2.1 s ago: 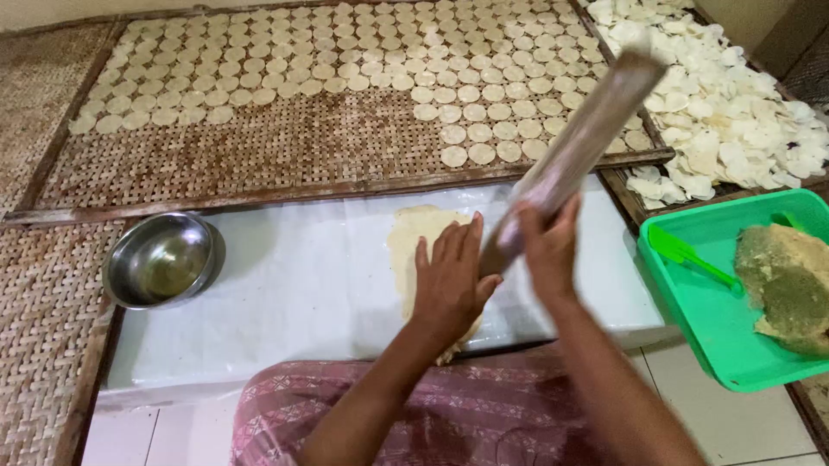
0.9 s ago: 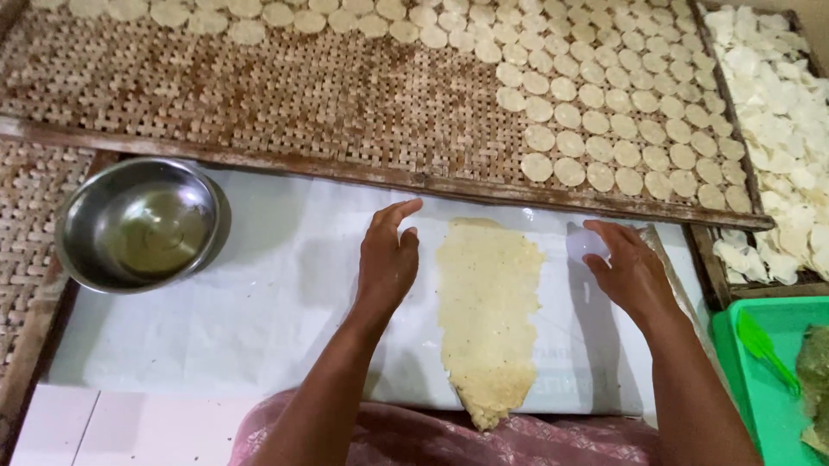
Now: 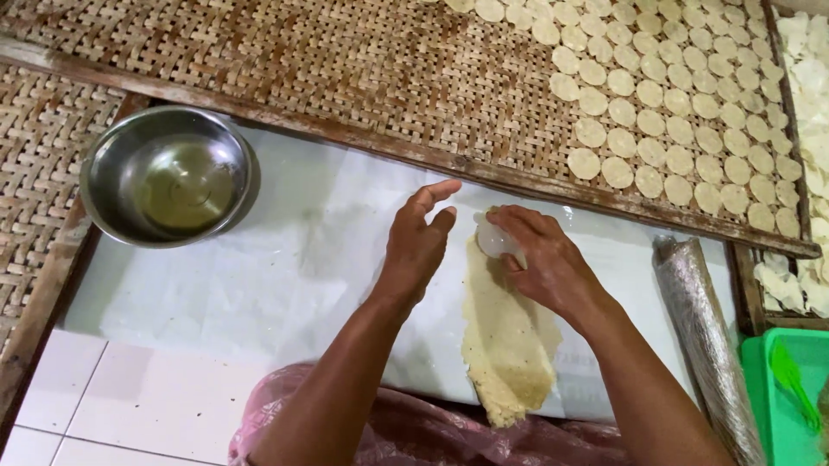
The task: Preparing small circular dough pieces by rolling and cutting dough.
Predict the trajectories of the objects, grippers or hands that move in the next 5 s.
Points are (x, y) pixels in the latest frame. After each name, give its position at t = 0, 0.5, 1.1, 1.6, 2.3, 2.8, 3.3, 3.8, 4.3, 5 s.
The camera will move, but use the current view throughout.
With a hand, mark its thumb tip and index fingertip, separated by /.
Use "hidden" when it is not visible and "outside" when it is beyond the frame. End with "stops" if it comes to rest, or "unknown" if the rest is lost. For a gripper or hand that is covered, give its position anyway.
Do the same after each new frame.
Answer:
small translucent plastic cutter cup: (496, 236) (493, 233) (494, 232) (498, 231) (499, 230) (556, 221) (535, 234) stops
right hand: (508, 261)/(492, 218) (509, 255)/(488, 217) (496, 252)/(487, 212) (513, 260)/(488, 219) (499, 249)/(496, 211) (567, 241)/(561, 196) (548, 255)/(528, 211) (538, 252)/(531, 213) (529, 245)/(542, 207) (539, 248)/(523, 216)

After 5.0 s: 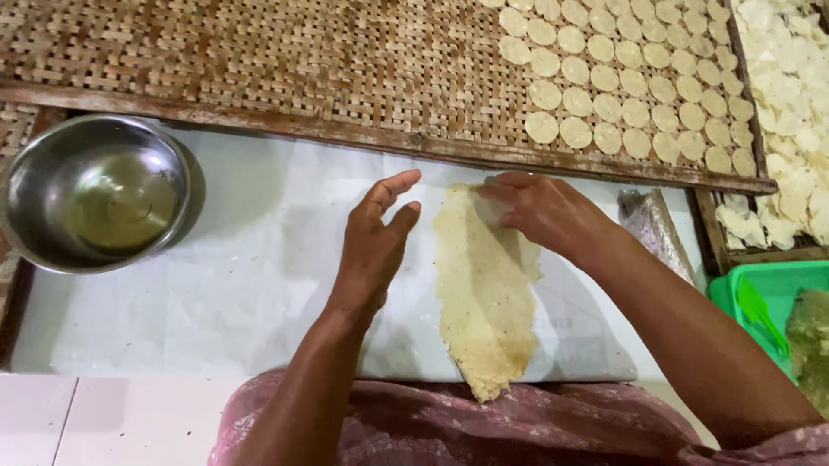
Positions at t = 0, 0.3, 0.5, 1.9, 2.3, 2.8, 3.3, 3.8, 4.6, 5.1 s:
small translucent plastic cutter cup: (492, 206) (504, 193) (561, 177) (524, 220) (525, 214) (524, 218) (530, 215) (497, 235) (451, 249) (449, 247)
right hand: (498, 222)/(479, 191) (508, 209)/(504, 172) (569, 205)/(570, 156) (532, 239)/(517, 198) (519, 231)/(529, 196) (539, 235)/(509, 208) (527, 230)/(530, 198) (509, 257)/(494, 210) (473, 271)/(448, 232) (466, 272)/(448, 229)

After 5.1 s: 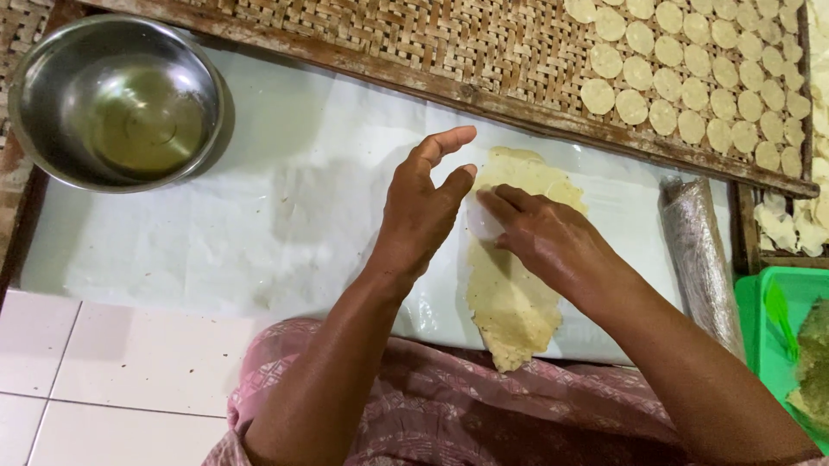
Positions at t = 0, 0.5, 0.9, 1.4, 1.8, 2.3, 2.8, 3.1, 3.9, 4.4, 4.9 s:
small translucent plastic cutter cup: (486, 217) (488, 220) (488, 220) (623, 194) (543, 213) (531, 210) (524, 209) (524, 209) (529, 208) (533, 208) (522, 209)
right hand: (500, 246)/(488, 197) (497, 246)/(473, 203) (485, 243)/(484, 196) (620, 222)/(635, 155) (546, 239)/(543, 191) (537, 235)/(528, 189) (528, 231)/(530, 184) (531, 231)/(525, 185) (544, 226)/(517, 197) (515, 238)/(523, 184) (524, 232)/(511, 193)

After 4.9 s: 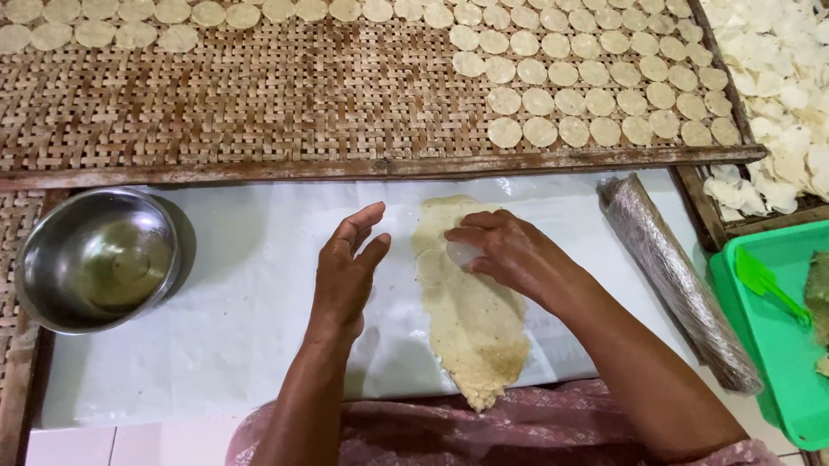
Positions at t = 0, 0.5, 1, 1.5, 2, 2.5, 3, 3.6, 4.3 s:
small translucent plastic cutter cup: (464, 249) (547, 203) (505, 254) (498, 253) (496, 252) (494, 254) (494, 252) (500, 254) (502, 248)
right hand: (473, 268)/(449, 237) (550, 224)/(548, 170) (519, 276)/(497, 241) (512, 275)/(492, 240) (501, 273)/(495, 234) (508, 273)/(485, 244) (503, 272)/(488, 240) (491, 273)/(500, 224) (504, 272)/(496, 220)

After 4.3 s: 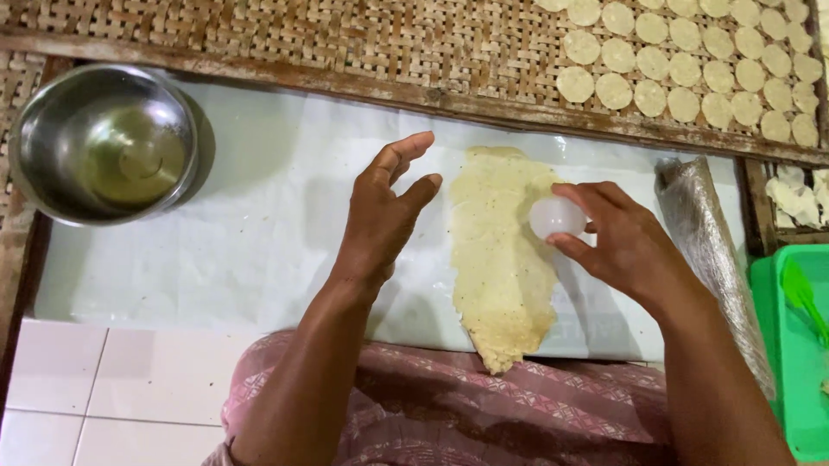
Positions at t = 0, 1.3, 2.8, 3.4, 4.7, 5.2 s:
small translucent plastic cutter cup: (557, 219) (468, 261) (475, 260) (586, 224) (514, 245) (508, 246)
left hand: (437, 186)/(432, 143) (438, 189)/(433, 144) (453, 189)/(445, 146) (450, 190)/(443, 145) stops
right hand: (554, 244)/(558, 187) (468, 289)/(474, 236) (475, 289)/(482, 237) (593, 255)/(592, 189) (528, 272)/(509, 220) (518, 268)/(507, 219)

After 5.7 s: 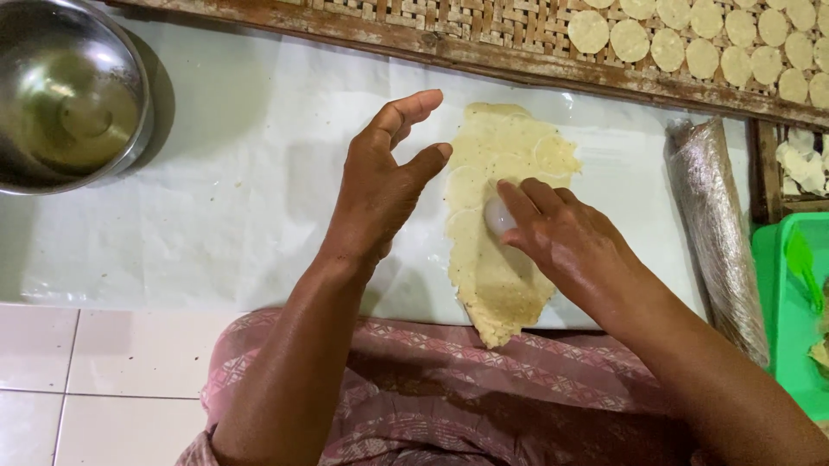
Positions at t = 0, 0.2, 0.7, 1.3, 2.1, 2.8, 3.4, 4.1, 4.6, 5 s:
small translucent plastic cutter cup: (503, 215) (503, 214) (506, 215) (504, 211) (544, 236) (536, 237) (537, 239) (508, 254) (501, 253) (497, 251)
right hand: (506, 242)/(505, 185) (516, 243)/(496, 190) (506, 237)/(497, 178) (502, 231)/(511, 185) (559, 268)/(538, 209) (540, 267)/(541, 207) (555, 268)/(535, 213) (513, 282)/(506, 223) (507, 277)/(503, 223) (510, 284)/(499, 224)

